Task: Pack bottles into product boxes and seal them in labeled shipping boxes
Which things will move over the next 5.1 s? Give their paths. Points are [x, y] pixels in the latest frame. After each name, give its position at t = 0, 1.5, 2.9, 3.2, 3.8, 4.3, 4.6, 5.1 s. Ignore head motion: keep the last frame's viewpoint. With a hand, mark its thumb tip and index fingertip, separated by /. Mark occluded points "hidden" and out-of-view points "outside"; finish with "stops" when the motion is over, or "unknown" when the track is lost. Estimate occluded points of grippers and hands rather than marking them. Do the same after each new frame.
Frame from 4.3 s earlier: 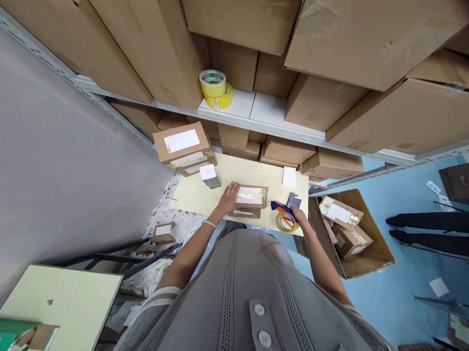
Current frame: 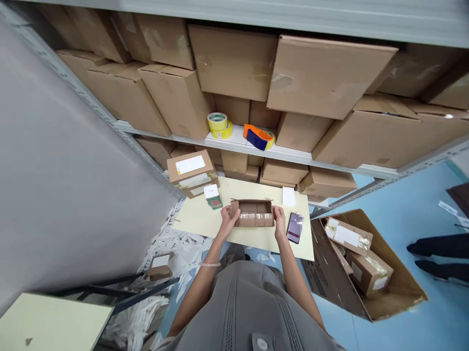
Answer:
small brown cardboard shipping box: [254, 213] outside outside outside outside outside stops
left hand: [237, 211]/[230, 208] outside outside outside outside outside outside outside
right hand: [276, 208]/[273, 209] outside outside outside outside outside outside outside

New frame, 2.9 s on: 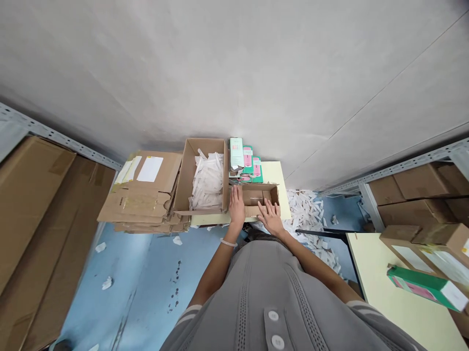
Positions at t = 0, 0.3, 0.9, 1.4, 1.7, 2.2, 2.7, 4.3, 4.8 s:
slim white wrapped packet: hidden hidden hidden hidden hidden hidden [231, 186] [243, 196] [243, 196]
left hand: [239, 201]/[240, 187] [243, 212]/[241, 198] [241, 212]/[243, 206] [214, 203]/[203, 194] [220, 211]/[217, 206] [219, 210]/[218, 212] [234, 187]/[232, 191] unknown
right hand: [259, 216]/[258, 203] [262, 212]/[258, 209] [256, 211]/[250, 210] stops

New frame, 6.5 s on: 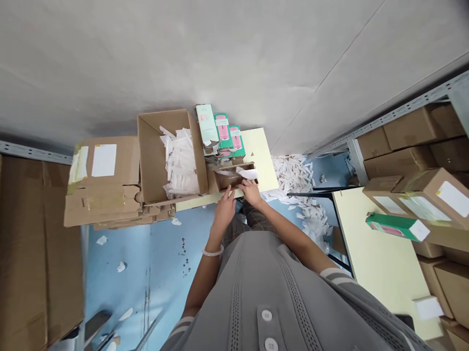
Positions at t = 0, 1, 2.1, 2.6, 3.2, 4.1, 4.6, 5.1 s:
small brown cardboard shipping box: [234, 178] [237, 204] [432, 288] [466, 311] outside outside outside outside
green and pink product box: [396, 227] [396, 227] [396, 227] [396, 227] [396, 227] [398, 225] [427, 233] [428, 266]
slim white wrapped packet: [224, 174] [232, 184] [371, 245] [403, 268] [423, 260] stops
slim white wrapped packet: [248, 174] [247, 193] [356, 254] [379, 276] [391, 265] [391, 265] hidden hidden
left hand: [235, 201]/[237, 191] [233, 219]/[237, 211] [352, 260]/[351, 258] [383, 273]/[382, 275] [404, 261]/[402, 264] [410, 237]/[417, 236] [452, 246]/[454, 238] [462, 273]/[457, 261]
right hand: [242, 189]/[235, 186] [251, 205]/[244, 202] [362, 270]/[355, 259] [386, 289]/[378, 275] [401, 277]/[395, 266] [425, 292]/[423, 284] [434, 287]/[435, 280] outside/[456, 291]

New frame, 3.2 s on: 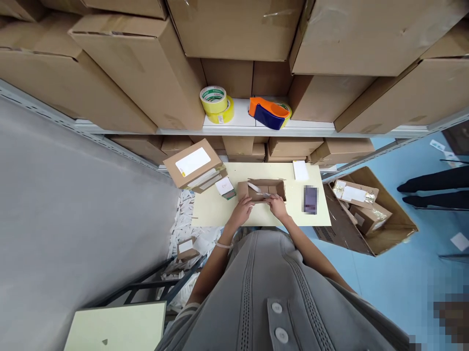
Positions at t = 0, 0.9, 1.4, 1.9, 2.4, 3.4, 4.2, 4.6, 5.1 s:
small brown cardboard shipping box: [263, 192] [269, 194] [272, 194] [281, 197] stops
green and pink product box: [226, 188] [227, 188] [219, 201] [251, 202] [267, 192] [265, 193] [267, 194] stops
left hand: [251, 207]/[256, 207] [233, 194]/[234, 185] [220, 207]/[213, 201] [244, 206]/[238, 197] [260, 186]/[257, 186] unknown
right hand: [269, 203]/[263, 201] [277, 200]/[273, 195] [269, 200]/[265, 194] [274, 197]/[270, 190] [286, 191]/[283, 191] [284, 187]/[281, 188] [283, 192]/[280, 190] [282, 190]/[280, 192] [281, 189]/[280, 194]

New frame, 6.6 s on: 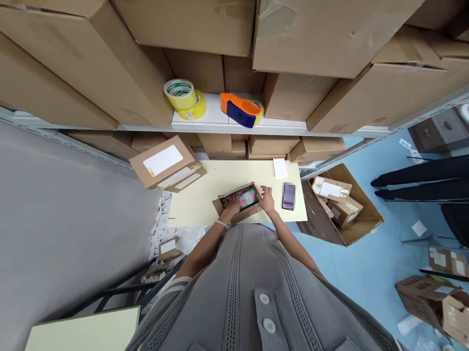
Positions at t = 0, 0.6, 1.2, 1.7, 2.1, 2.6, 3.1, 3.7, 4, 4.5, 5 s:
small brown cardboard shipping box: [240, 203] [240, 199] [240, 197] [240, 198] [240, 198] [241, 195] [241, 197] [241, 196] stops
left hand: [240, 207]/[239, 197] [240, 200]/[244, 190] [240, 200]/[242, 193] [223, 214]/[229, 205] [226, 209]/[222, 198] [224, 214]/[237, 200] [223, 213]/[233, 200] [228, 207]/[227, 195] [224, 199]/[223, 188] [238, 204]/[242, 192] [234, 204]/[242, 192]
right hand: [259, 196]/[259, 190] [259, 195]/[257, 197] [258, 199]/[261, 189] [268, 208]/[258, 192] [264, 204]/[257, 191] [255, 189]/[248, 177] [258, 205]/[249, 193] [262, 199]/[258, 189] [259, 202]/[253, 191] [257, 197]/[250, 189] [242, 113]/[245, 103]

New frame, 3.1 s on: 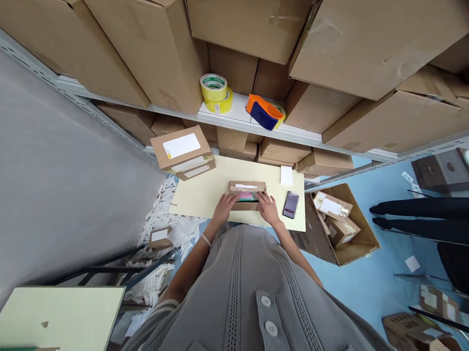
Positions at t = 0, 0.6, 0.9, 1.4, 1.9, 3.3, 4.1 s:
orange and blue tape dispenser: [265, 112] [265, 112] [265, 112] [265, 112] [261, 110] [259, 192] [281, 188]
left hand: [227, 207]/[239, 197] [233, 202]/[234, 191] [231, 194]/[232, 182] [242, 202]/[249, 190] [238, 201]/[249, 191] [247, 187]/[248, 191] [220, 181]/[219, 182]
right hand: [262, 206]/[255, 193] [268, 200]/[265, 190] [265, 202]/[260, 191] [264, 197]/[258, 188] [267, 115]/[270, 107] [268, 180]/[275, 191] [287, 177]/[296, 188]

